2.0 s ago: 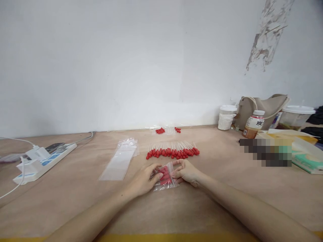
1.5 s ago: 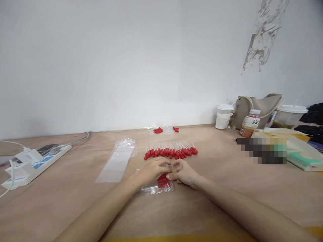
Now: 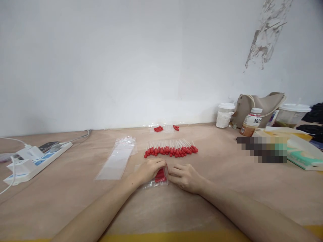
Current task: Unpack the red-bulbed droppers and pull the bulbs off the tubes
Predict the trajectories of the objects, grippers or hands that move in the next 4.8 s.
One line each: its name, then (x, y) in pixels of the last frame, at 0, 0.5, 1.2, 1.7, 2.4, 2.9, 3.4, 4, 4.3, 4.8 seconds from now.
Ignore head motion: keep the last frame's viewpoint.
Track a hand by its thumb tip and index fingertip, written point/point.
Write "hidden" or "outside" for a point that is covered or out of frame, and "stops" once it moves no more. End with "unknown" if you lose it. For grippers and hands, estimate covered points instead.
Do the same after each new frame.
bunch of red-bulbed droppers: hidden hidden hidden hidden (161, 176) (168, 174) (173, 171) (192, 138) (190, 144) (190, 145)
right hand: (172, 177)/(169, 180) (172, 176)/(172, 182) (169, 174)/(165, 172) (165, 181)/(164, 173) (166, 181)/(166, 177) (173, 180)/(171, 174) (179, 175)/(177, 171) (196, 141)/(193, 138) (191, 148)/(187, 146) (192, 149)/(188, 141)

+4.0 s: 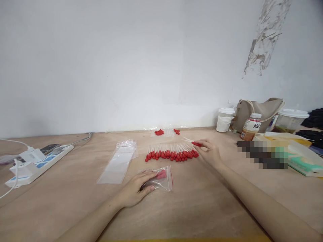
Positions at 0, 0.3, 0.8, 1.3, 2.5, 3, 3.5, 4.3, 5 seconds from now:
bunch of red-bulbed droppers: (193, 143) (191, 149) (191, 150) (195, 151) stops
bunch of red-bulbed droppers: (159, 175) (159, 176) (158, 176) (158, 176) (169, 180) (190, 145) (160, 172) (145, 154) (144, 155)
left hand: (155, 187)/(161, 173) (154, 187)/(161, 173) (155, 187)/(161, 173) (154, 186)/(160, 172) (153, 188)/(160, 174) (153, 189)/(160, 181) (166, 168)/(164, 171) (152, 151)/(146, 151) (153, 158)/(155, 159)
right hand: (196, 145)/(194, 143) (192, 152)/(187, 150) (193, 154)/(189, 146) (182, 165)/(183, 167) (173, 185)/(173, 178) (194, 146)/(194, 144) (168, 190)/(161, 187) (180, 184)/(174, 183) (177, 188)/(170, 181)

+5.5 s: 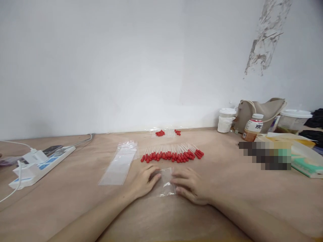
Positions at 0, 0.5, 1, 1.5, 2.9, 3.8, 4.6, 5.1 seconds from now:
clear zip bag: (161, 184) (157, 186) (119, 166) (120, 166) (114, 163) stops
left hand: (160, 174)/(163, 171) (157, 174)/(152, 175) (116, 159)/(112, 162) (118, 160)/(115, 156) (161, 186)/(168, 175) (170, 153)/(170, 153) (157, 171)/(157, 172) (162, 171)/(164, 172)
right hand: (178, 190)/(170, 182) (200, 150)/(202, 150) (194, 152)/(193, 153) (199, 150)/(197, 150) (179, 182)/(170, 174) (181, 180)/(173, 174) (171, 172)/(168, 164) (171, 170)/(169, 171)

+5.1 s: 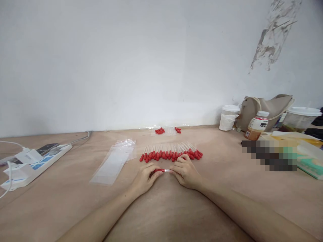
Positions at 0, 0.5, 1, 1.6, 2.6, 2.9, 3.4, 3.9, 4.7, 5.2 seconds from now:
red rubber dropper bulb: (160, 171) (161, 174) (148, 166) (145, 168) (157, 167) (157, 167) (152, 164) (139, 165) hidden hidden
clear glass dropper tube: (168, 171) (169, 173) (178, 164) (183, 161) (178, 166) (178, 166) (180, 168) stops
red rubber dropper bulb: hidden hidden hidden hidden hidden hidden hidden (142, 158) (144, 155) (152, 162)
clear glass dropper tube: hidden hidden hidden hidden hidden hidden hidden (146, 150) (147, 148) (161, 156)
left hand: (162, 172)/(163, 172) (159, 173)/(159, 179) (146, 168)/(150, 164) (145, 171)/(144, 170) (150, 172)/(148, 168) (152, 172)/(151, 168) (151, 166)/(151, 166) (141, 166)/(137, 164) (152, 154)/(148, 157) (149, 166)/(150, 164)
right hand: (171, 171)/(170, 171) (173, 173)/(175, 176) (183, 167)/(178, 166) (188, 161)/(188, 164) (183, 170)/(182, 172) (180, 168)/(178, 164) (181, 168)/(180, 162) (182, 167)/(180, 161) (182, 167)/(180, 162) (179, 166)/(180, 152)

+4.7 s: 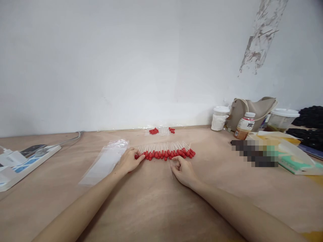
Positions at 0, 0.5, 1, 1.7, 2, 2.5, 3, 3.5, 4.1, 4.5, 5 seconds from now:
red rubber dropper bulb: (137, 156) (144, 162) (154, 173) (155, 178) (144, 175) (124, 163) (123, 167) (124, 166) (126, 167) hidden hidden
clear glass dropper tube: (139, 149) (154, 156) (163, 173) (162, 177) (166, 170) (173, 162) (174, 163) (172, 163) (172, 166) (173, 169) (173, 169)
red rubber dropper bulb: hidden hidden hidden hidden hidden hidden hidden (135, 158) (135, 158) (135, 158) (140, 154)
left hand: (145, 155)/(141, 157) (141, 166)/(142, 165) (149, 175)/(151, 174) (154, 178)/(152, 181) (145, 175)/(147, 178) (126, 165)/(126, 163) (131, 166)/(130, 166) (130, 165)/(130, 167) (130, 164)/(130, 168) (131, 160)/(130, 160) (148, 152)/(143, 156)
right hand: (174, 166)/(172, 162) (171, 165)/(172, 152) (166, 174)/(162, 171) (166, 177)/(165, 179) (171, 170)/(171, 174) (178, 164)/(176, 166) (178, 163)/(177, 166) (175, 166)/(173, 165) (174, 163)/(173, 165) (176, 162)/(173, 162) (176, 163)/(172, 161)

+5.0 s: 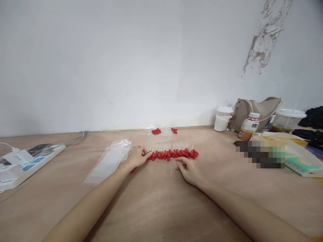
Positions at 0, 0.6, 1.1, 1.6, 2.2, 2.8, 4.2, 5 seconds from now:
red rubber dropper bulb: (143, 154) (151, 162) (155, 172) (161, 174) (160, 179) (146, 173) (124, 166) (128, 166)
clear glass dropper tube: (144, 148) (157, 156) (166, 170) (168, 174) (167, 177) (178, 165) (175, 164) (177, 167)
left hand: (151, 152)/(146, 156) (148, 165)/(148, 166) (153, 174)/(152, 175) (162, 178)/(163, 174) (160, 180)/(158, 183) (146, 174)/(149, 175) (131, 163)/(129, 165) (156, 152)/(151, 157)
right hand: (179, 163)/(175, 161) (179, 162)/(176, 160) (174, 166)/(172, 165) (172, 174)/(170, 173) (173, 176)/(173, 178) (184, 166)/(182, 170) (174, 174)/(174, 166) (178, 167)/(177, 160)

